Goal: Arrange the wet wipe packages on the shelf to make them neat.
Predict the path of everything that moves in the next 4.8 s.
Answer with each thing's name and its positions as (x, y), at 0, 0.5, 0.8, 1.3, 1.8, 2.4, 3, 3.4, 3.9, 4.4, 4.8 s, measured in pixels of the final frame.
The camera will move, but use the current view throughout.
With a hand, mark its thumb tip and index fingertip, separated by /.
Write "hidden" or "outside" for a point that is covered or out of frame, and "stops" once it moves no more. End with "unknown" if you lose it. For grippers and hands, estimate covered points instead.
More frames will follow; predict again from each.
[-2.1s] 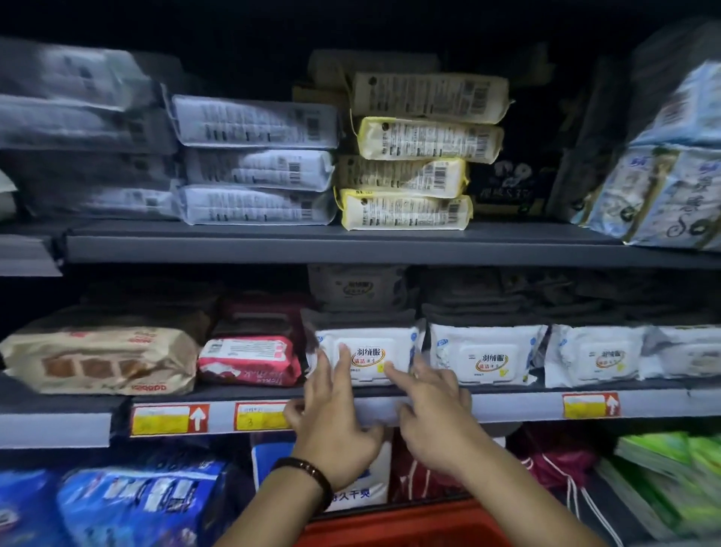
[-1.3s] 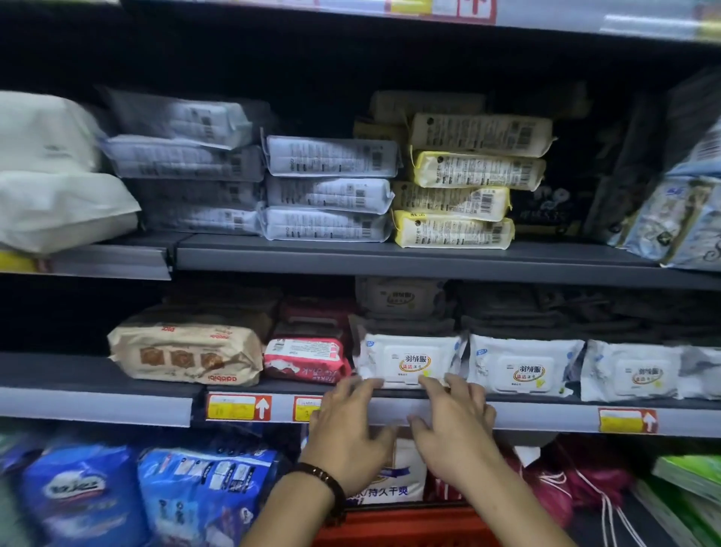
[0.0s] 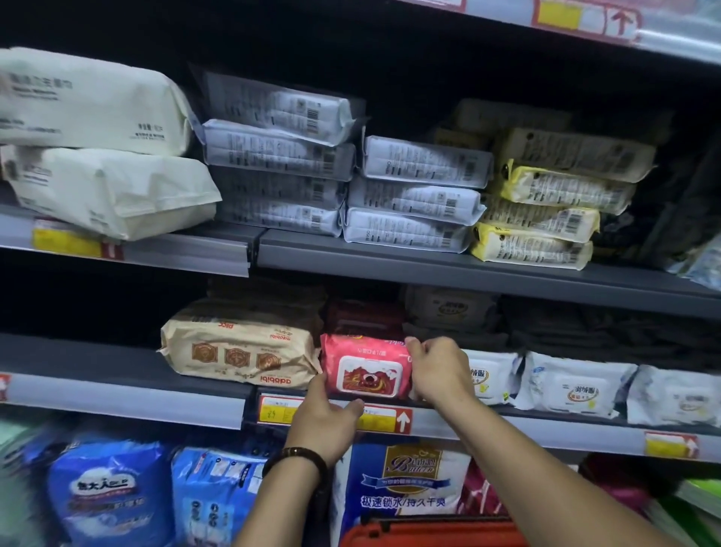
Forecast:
pink wet wipes pack: (366, 365) (393, 353) (362, 350) (377, 350) (369, 361) (371, 362) (384, 365) stops
beige adobibi wet wipes pack: (240, 351) (240, 351) (240, 351) (240, 351) (240, 351) (240, 351) (238, 345) (233, 344) (219, 351) (228, 355) (200, 338)
left hand: (360, 396)/(345, 375) (389, 397)/(353, 339) (387, 375)/(356, 344) (378, 387)/(366, 326) (372, 393)/(337, 363) (376, 396)/(340, 350) (236, 387)/(211, 369) (214, 385)/(173, 370) (208, 384)/(160, 352) (184, 417)/(165, 357) (202, 356)/(137, 356)
right hand: (409, 333)/(412, 370) (449, 340)/(434, 355) (411, 382)/(396, 395) (385, 376)/(407, 328) (387, 376)/(404, 354) (397, 366)/(404, 358) (259, 361)/(266, 335) (256, 329)/(259, 334) (223, 350)/(241, 330) (266, 403)/(260, 324) (227, 377)/(250, 316)

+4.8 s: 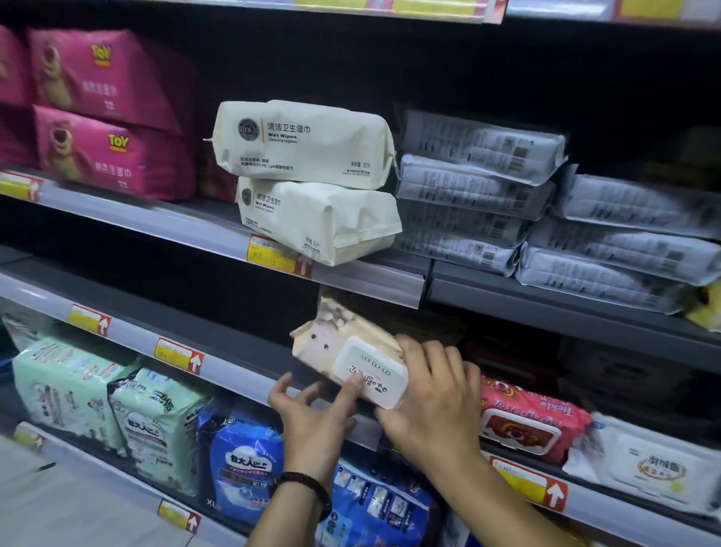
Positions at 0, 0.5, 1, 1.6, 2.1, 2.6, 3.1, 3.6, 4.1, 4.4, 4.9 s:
beige adobibi wet wipes pack: (360, 359) (356, 412) (399, 400) (365, 364) (368, 369) (382, 373) (374, 376) (376, 383) stops
stack of two large white wet wipes packs: (309, 180) (309, 180) (309, 180) (309, 180) (309, 180) (309, 180) (309, 180) (308, 187) (266, 175) (270, 175) (295, 179)
left hand: (364, 378)/(304, 363) (373, 414)/(353, 403) (421, 463)/(381, 361) (344, 395)/(295, 347) (345, 405)/(319, 340) (346, 410)/(323, 357) (331, 407)/(323, 363) (244, 206)/(251, 175) (260, 202)/(226, 181) (275, 203)/(241, 177) (303, 208)/(273, 186)
right hand: (378, 401)/(404, 344) (366, 450)/(398, 366) (407, 464)/(435, 325) (393, 403)/(428, 347) (422, 387)/(421, 358) (409, 425)/(442, 348) (430, 397)/(431, 354) (315, 228)/(364, 187) (285, 234)/(323, 176) (297, 222)/(317, 188) (310, 230)/(343, 194)

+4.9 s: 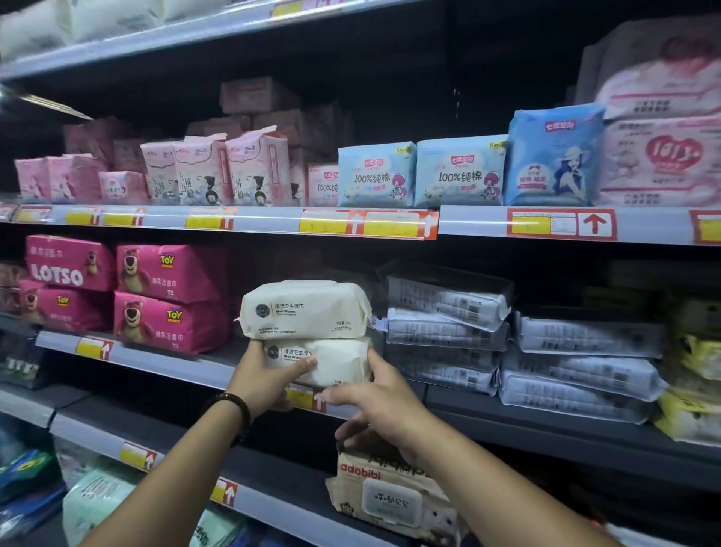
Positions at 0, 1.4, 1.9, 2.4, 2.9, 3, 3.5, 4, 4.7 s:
stack of two large white wet wipes packs: (308, 336) (322, 330) (317, 332) (311, 335) stops
left hand: (316, 360)/(291, 341) (336, 300)/(308, 276) (346, 300)/(314, 280) (467, 389)/(440, 326) (466, 392)/(434, 318) (455, 393)/(430, 318) (455, 365)/(491, 296) (481, 361)/(486, 300) (482, 358)/(479, 310)
right hand: (321, 397)/(345, 348) (326, 385)/(356, 318) (405, 405)/(413, 354) (482, 398)/(498, 330) (458, 395)/(494, 335) (449, 395)/(486, 335) (476, 386)/(502, 328) (483, 384)/(496, 343) (523, 402)/(531, 361)

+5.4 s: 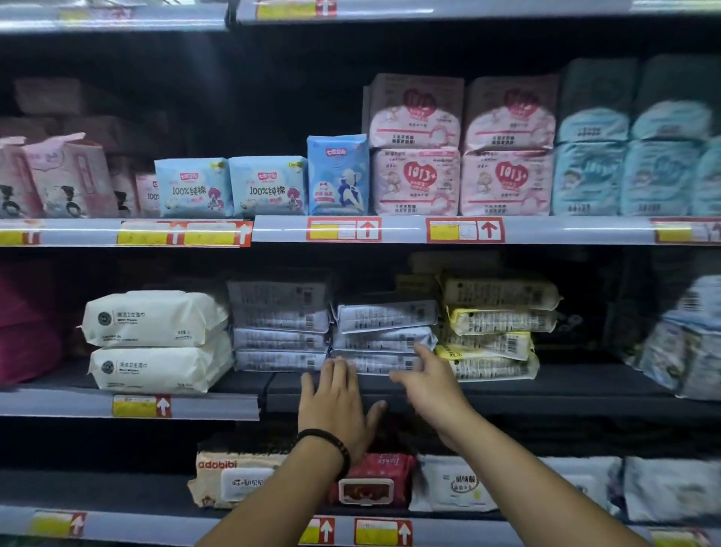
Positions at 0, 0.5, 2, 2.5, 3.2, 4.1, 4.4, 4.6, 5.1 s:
stack of yellow wipes packs: (496, 330) (496, 330) (496, 330) (491, 331) (486, 330) (484, 328) (482, 328) (471, 328) (469, 329)
left hand: (385, 397)/(349, 356) (407, 405)/(402, 344) (392, 381)/(383, 327) (467, 420)/(452, 375) (491, 415)/(472, 355) (494, 427)/(491, 360) (510, 398)/(513, 331) (502, 385)/(491, 321) (498, 381)/(489, 316)
right hand: (387, 363)/(413, 334) (405, 380)/(425, 348) (377, 347)/(419, 317) (501, 337)/(533, 340) (524, 338)/(529, 339) (524, 340)/(527, 345) (524, 322)/(548, 314) (533, 318)/(530, 326) (530, 294)/(539, 314)

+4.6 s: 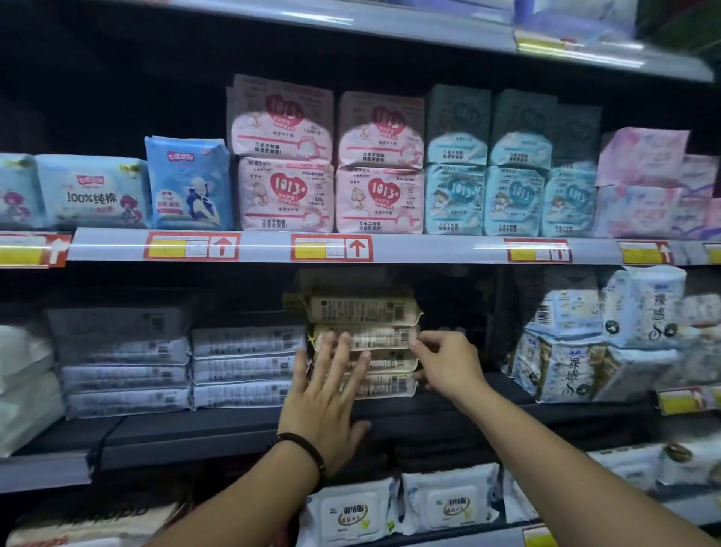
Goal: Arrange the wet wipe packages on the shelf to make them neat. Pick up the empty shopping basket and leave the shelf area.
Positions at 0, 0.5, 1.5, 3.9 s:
left hand: (377, 409)/(365, 343) (373, 405)/(365, 337) (374, 373)/(385, 322) outside
right hand: (410, 336)/(409, 344) (407, 312)/(416, 332) (407, 305)/(384, 325) outside

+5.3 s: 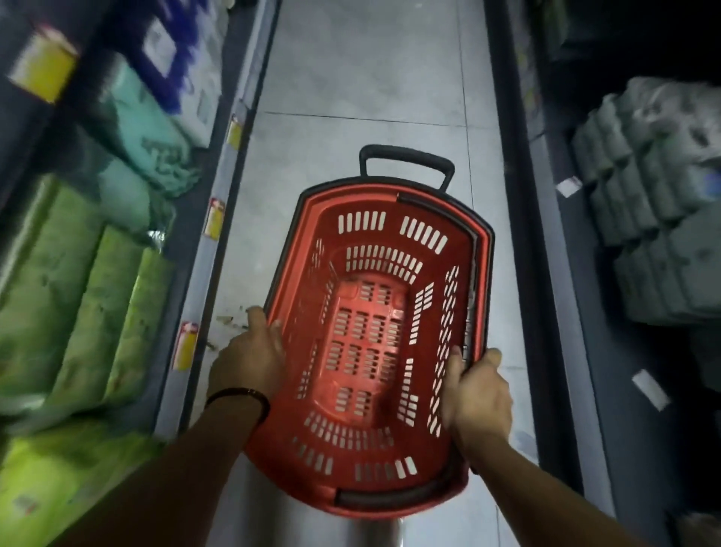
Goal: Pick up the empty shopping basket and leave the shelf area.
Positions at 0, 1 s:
red shopping basket: (370, 344) (416, 12)
left hand: (278, 320)/(267, 328) outside/(355, 10)
right hand: (453, 345)/(472, 360) (475, 7)/(493, 19)

